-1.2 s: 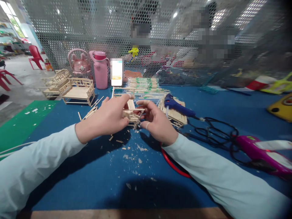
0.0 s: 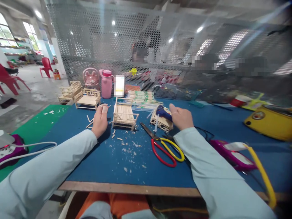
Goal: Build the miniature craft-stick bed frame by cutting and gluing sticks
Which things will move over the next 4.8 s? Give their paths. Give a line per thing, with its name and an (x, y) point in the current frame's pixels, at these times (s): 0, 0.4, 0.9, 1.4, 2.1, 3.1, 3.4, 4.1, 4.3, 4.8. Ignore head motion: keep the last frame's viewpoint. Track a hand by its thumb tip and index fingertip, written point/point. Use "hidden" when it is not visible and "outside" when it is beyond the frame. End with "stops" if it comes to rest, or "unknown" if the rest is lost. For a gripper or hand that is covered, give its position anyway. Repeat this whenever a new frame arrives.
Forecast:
blue hot glue gun: (163, 113) (162, 113) (164, 111) (160, 124) (151, 125) (151, 125) (150, 125) (153, 130) (151, 133) (146, 130)
left hand: (105, 106)/(108, 106) (109, 109)/(113, 109) (112, 110)/(115, 111) (112, 110)/(117, 114) (113, 110)/(116, 118) (113, 110)/(116, 118) (113, 110)/(115, 118) (110, 110)/(112, 113) (148, 145)/(145, 161) (161, 153)/(157, 166)
right hand: (168, 106)/(170, 116) (162, 118)/(163, 112) (161, 113)/(166, 109) (161, 130)/(161, 121) (154, 131)/(151, 127) (153, 131)/(151, 122) (153, 131)/(150, 123) (152, 134)/(152, 122) (156, 133)/(150, 123) (154, 133)/(146, 122)

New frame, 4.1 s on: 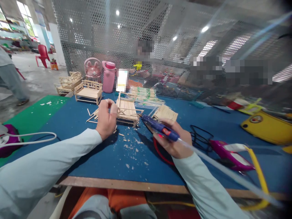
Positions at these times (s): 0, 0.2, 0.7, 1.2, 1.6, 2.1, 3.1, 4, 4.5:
blue hot glue gun: (160, 128) (157, 131) (151, 127) (162, 124) (162, 125) (160, 125) hidden (169, 112) (169, 112)
left hand: (113, 105)/(115, 108) (153, 143)/(148, 159) (166, 152)/(160, 164) (127, 120)/(119, 136) (107, 99)/(109, 111) (110, 103)/(111, 115) (93, 97)/(92, 97) (116, 126)/(116, 120) (132, 133)/(131, 143)
right hand: (155, 132)/(157, 119) (160, 131)/(155, 120) (157, 131)/(151, 119) (154, 130)/(152, 125) stops

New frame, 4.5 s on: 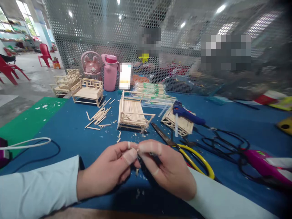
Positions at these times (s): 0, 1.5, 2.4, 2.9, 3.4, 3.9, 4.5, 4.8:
unfinished craft-stick bed frame: (132, 114) (132, 114) (132, 114) (132, 114) (132, 114) (135, 114) (139, 115) (140, 115)
left hand: (140, 147)/(138, 158) (142, 144)/(136, 157) (136, 141)/(139, 154) (136, 141)/(139, 156) (136, 145)/(137, 154) (126, 132)/(126, 128) (138, 125)/(138, 107) (140, 125)/(138, 107)
right hand: (142, 151)/(134, 150) (143, 146)/(142, 149) (148, 122)/(148, 124) (146, 123)/(148, 122) (158, 125)/(163, 111) (144, 129)/(143, 128) (142, 128)/(138, 122) (141, 128)/(140, 126)

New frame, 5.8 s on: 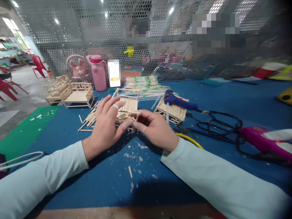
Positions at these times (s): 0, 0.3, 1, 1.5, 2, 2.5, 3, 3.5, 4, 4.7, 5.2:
unfinished craft-stick bed frame: (128, 109) (128, 110) (124, 112) (124, 112) (123, 111) (123, 111) (121, 109) (122, 109) (121, 108) (125, 110) (124, 110)
left hand: (131, 120)/(125, 103) (129, 119)/(126, 105) (110, 119)/(104, 103) (113, 122)/(105, 106) (118, 126)/(114, 112) (119, 130)/(119, 123) (128, 120)/(125, 115) (126, 118)/(125, 117) (124, 119)/(124, 117) (126, 137)/(124, 138) (128, 138)/(125, 138)
right hand: (132, 123)/(132, 123) (132, 123)/(131, 121) (153, 108)/(155, 106) (145, 123)/(138, 113) (136, 122)/(137, 111) (141, 124)/(143, 129) (141, 121)/(141, 125) (140, 122)/(138, 125) (131, 127)/(129, 129) (141, 120)/(137, 121) (139, 114)/(139, 117)

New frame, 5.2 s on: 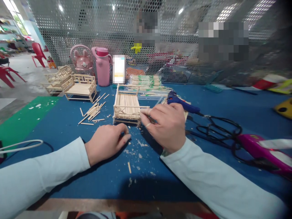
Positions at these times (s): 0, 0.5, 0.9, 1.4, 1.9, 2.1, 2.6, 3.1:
right hand: (142, 111)/(141, 115) (141, 112)/(142, 115) (141, 113)/(141, 116) (141, 112)/(146, 115) (141, 112)/(148, 113) (140, 114)/(148, 109) (138, 114)/(138, 109) (139, 112)/(138, 112)

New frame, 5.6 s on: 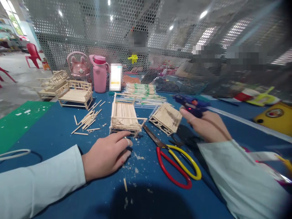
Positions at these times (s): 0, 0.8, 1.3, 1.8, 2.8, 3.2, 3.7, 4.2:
blue hot glue gun: (192, 105) (176, 135) (176, 135) (175, 129) (173, 117) stops
left hand: (129, 151)/(130, 146) (129, 153)/(129, 151) (129, 153)/(129, 151) (130, 153)/(129, 151) (129, 151)/(129, 150) (132, 150)/(133, 149) (128, 145)/(130, 137) (127, 131)/(124, 104)
right hand: (183, 110)/(184, 113) (165, 141)/(163, 133) (164, 141)/(162, 131) unknown

